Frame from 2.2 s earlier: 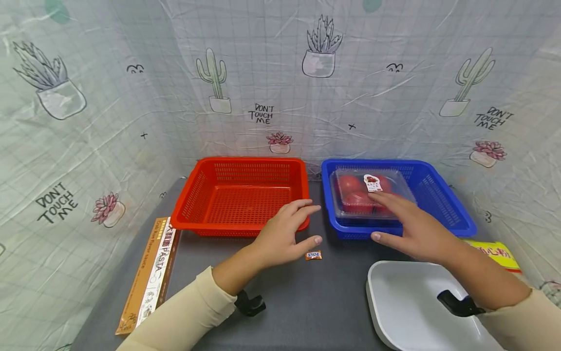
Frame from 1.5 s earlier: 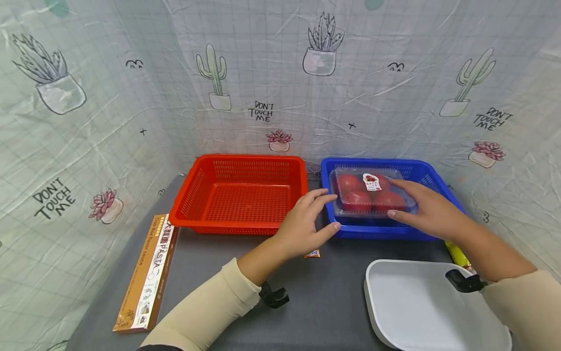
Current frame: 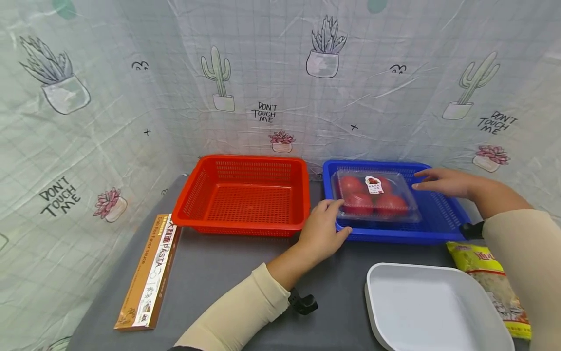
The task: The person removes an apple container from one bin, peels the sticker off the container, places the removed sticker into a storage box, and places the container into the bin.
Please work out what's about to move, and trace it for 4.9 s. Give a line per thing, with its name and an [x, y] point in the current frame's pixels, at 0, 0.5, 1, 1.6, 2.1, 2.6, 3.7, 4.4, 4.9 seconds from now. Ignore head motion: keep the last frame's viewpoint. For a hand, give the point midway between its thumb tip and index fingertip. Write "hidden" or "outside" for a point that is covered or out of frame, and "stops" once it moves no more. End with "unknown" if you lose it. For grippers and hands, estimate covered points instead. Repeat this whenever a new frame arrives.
clear plastic container of red fruit: [375, 196] [375, 196] [375, 196] [376, 192] [377, 191] [380, 189] [415, 167] [416, 173] [393, 185]
white and red fruit label sticker: [374, 185] [374, 185] [373, 184] [372, 181] [372, 180] [370, 179] [413, 151] [416, 155] [393, 166]
left hand: [346, 215] [346, 215] [345, 215] [347, 215] [348, 215] [347, 214] [349, 211] [335, 202] [307, 197]
right hand: [415, 182] [404, 184] [402, 187] [401, 178] [403, 178] [406, 171] [455, 159] [458, 167] unknown

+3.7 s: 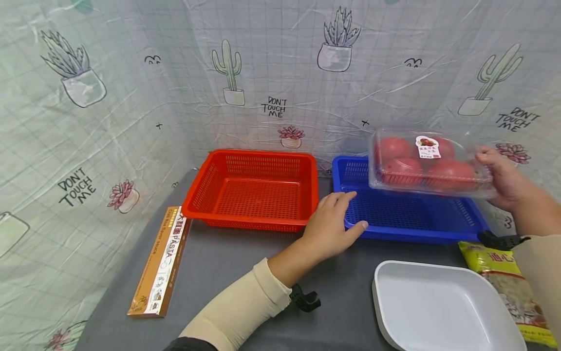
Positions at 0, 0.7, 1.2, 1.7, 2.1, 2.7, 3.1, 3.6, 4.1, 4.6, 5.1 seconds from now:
clear plastic container of red fruit: [430, 164] [431, 170] [406, 182] [380, 195] [356, 211] [306, 240] [281, 249] [262, 262] [252, 278] [247, 290] [249, 294]
white and red fruit label sticker: [428, 147] [431, 152] [406, 163] [380, 174] [355, 191] [307, 220] [284, 230] [266, 242] [256, 260] [251, 273] [251, 278]
left hand: [359, 208] [344, 198] [316, 193] [292, 195] [273, 200] [237, 213] [220, 224] [207, 233] [201, 246] [203, 257] [204, 263]

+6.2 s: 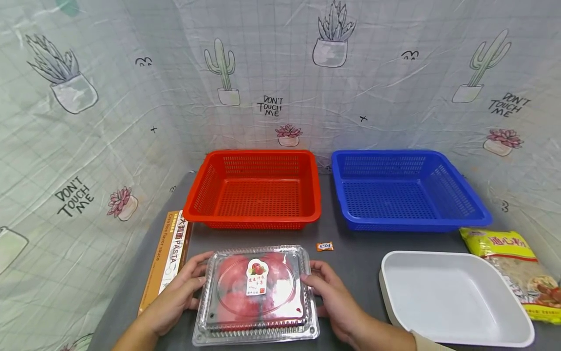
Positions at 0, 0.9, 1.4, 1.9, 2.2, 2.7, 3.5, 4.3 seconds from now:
left hand: [209, 266] [208, 266] [209, 260] [225, 272] [232, 278] [236, 286] [238, 286] [235, 290]
right hand: [301, 271] [301, 269] [313, 260] [306, 262] [298, 271] [283, 286] [268, 275] [254, 279]

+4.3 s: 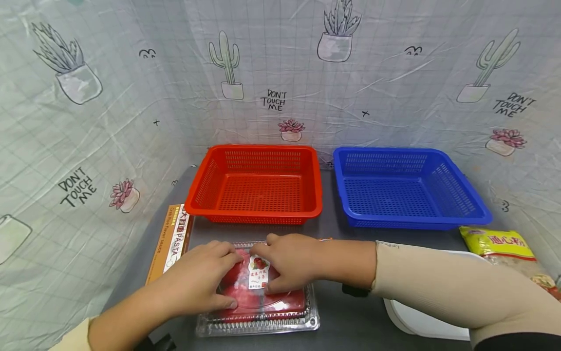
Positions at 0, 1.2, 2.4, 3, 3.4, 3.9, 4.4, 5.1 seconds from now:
white and red fruit label sticker: [259, 272] [259, 272] [257, 273] [258, 273] [259, 274] [258, 273] [263, 261] [306, 261]
right hand: [256, 273] [254, 271] [261, 266] [261, 264] [257, 259] [256, 259] [263, 254] [308, 247]

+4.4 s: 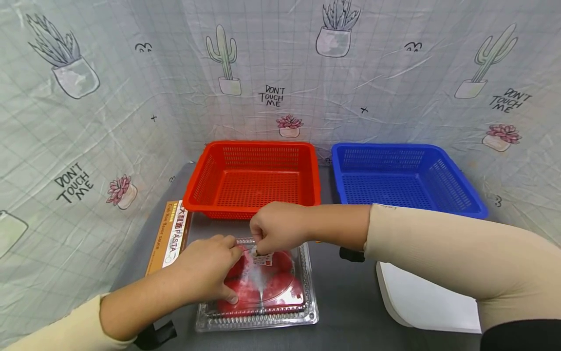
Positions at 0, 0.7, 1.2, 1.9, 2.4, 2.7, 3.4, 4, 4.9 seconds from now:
white and red fruit label sticker: [262, 256] [306, 256] [346, 259] [388, 260] [421, 270] [434, 279] [434, 294] stops
left hand: [235, 282] [236, 279] [238, 279] [225, 268] [222, 262] [219, 258] stops
right hand: [262, 250] [307, 242] [347, 247] [392, 250] [422, 259] [434, 270] [431, 283] [427, 283] [412, 258]

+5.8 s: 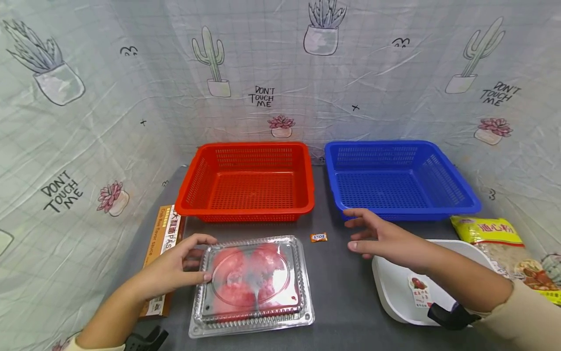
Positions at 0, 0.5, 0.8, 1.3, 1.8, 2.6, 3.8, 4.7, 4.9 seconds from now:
right hand: [343, 229] [318, 231] [308, 237] [295, 245] [289, 251] [286, 255] [284, 259] [290, 260] [293, 256]

